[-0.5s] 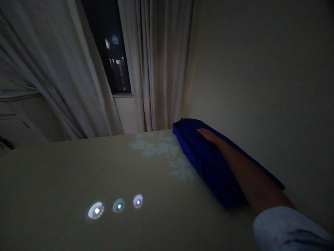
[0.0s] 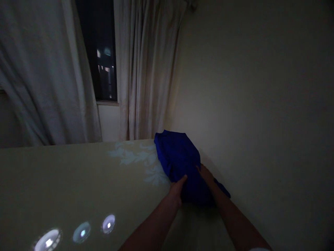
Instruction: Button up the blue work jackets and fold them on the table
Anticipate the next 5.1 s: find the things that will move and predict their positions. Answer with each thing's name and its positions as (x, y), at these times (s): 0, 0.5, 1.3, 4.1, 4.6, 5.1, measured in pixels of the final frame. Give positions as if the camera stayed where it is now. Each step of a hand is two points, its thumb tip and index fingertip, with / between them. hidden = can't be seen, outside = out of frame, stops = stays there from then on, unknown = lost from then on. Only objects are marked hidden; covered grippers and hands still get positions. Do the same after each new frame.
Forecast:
folded blue work garment: (182, 165) (117, 221) (50, 159) (33, 158) stops
folded blue work garment: (217, 185) (159, 186) (23, 186) outside outside hidden
right hand: (195, 165)/(197, 164) (194, 236)/(193, 211) (94, 167)/(109, 150) (198, 250)/(189, 226) (157, 193)/(159, 179) (154, 186)/(157, 177)

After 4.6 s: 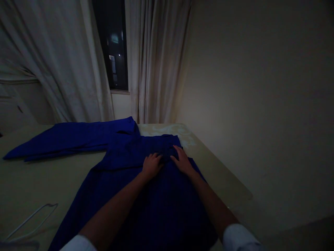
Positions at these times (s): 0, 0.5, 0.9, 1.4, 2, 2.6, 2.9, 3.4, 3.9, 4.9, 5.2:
blue work jacket with reflective stripes: (146, 195) (144, 187) (141, 189) (148, 185) (139, 182) (141, 182) (143, 177) (145, 176) (146, 172) (142, 199) (142, 202)
left hand: (164, 164)/(164, 158) (61, 120)/(35, 117) (108, 158)/(104, 156) (105, 159)/(100, 155) (115, 179)/(114, 169) (115, 179)/(115, 169) (115, 176)/(116, 171) (143, 146)/(143, 141) (141, 149)/(143, 148) unknown
right hand: (171, 156)/(172, 149) (169, 153)/(170, 148) (125, 165)/(127, 155) (222, 146)/(224, 143) (150, 143)/(150, 141) (142, 149)/(147, 144) (144, 140)/(147, 142) (148, 139)/(147, 142) (130, 195)/(130, 188) outside outside

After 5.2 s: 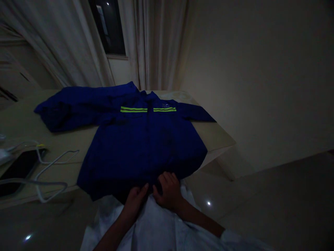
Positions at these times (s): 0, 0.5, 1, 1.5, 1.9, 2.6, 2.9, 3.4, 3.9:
blue work jacket with reflective stripes: (147, 140) (147, 140) (147, 141) (149, 140) (155, 137) (153, 133) stops
left hand: (149, 183)/(144, 195) (153, 183)/(150, 197) (148, 183)/(148, 191) (145, 143)/(147, 138) (146, 133)/(145, 130) (149, 117)/(148, 112) (149, 117)/(148, 112) (148, 117)/(149, 112) (149, 112)/(149, 107)
right hand: (153, 186)/(158, 182) (155, 183)/(159, 189) (175, 175)/(175, 186) (153, 149)/(157, 143) (168, 142)/(168, 136) (150, 105)/(150, 104) (150, 105)/(150, 105) stops

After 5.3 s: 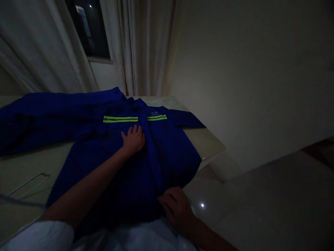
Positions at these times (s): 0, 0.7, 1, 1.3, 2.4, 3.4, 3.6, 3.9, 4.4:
blue work jacket with reflective stripes: (148, 150) (149, 156) (151, 160) (150, 159) stops
left hand: (142, 133)/(140, 127) (155, 226)/(163, 212) (151, 212)/(161, 204) (154, 218)/(162, 209) (154, 216)/(159, 211) (153, 226)/(159, 215) (154, 228)/(160, 218) (152, 224)/(158, 218) (151, 226)/(156, 222)
right hand: (163, 197)/(159, 197) (170, 219)/(167, 218) (171, 222)/(167, 223) (170, 218)/(166, 217) (164, 224)/(160, 226) (163, 220)/(159, 222) (162, 217)/(159, 219) (161, 219)/(157, 217) (160, 221)/(158, 217)

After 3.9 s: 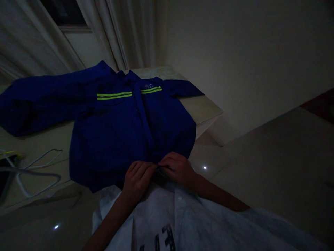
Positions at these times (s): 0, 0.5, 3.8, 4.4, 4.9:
blue work jacket with reflective stripes: (144, 124) (144, 124) (139, 118) (143, 112) (143, 113)
left hand: (153, 171)/(158, 167) (152, 172)/(156, 169) (154, 158)/(158, 150) (159, 141)/(159, 142) (154, 142)/(156, 144)
right hand: (160, 167)/(157, 166) (159, 168)/(158, 166) (127, 99)/(124, 90) (164, 140)/(169, 135) (160, 144)/(158, 142)

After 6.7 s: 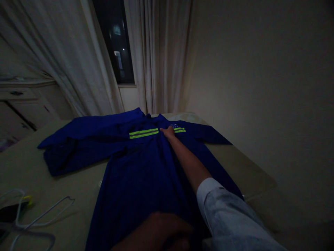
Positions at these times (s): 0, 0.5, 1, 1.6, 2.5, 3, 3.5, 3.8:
blue work jacket with reflective stripes: (163, 167) (162, 159) stops
left hand: (176, 211)/(180, 202) (146, 151)/(146, 142) stops
right hand: (160, 128)/(164, 125) (161, 128)/(160, 125) (157, 129)/(155, 128) (158, 129)/(156, 127) (156, 129)/(154, 128) stops

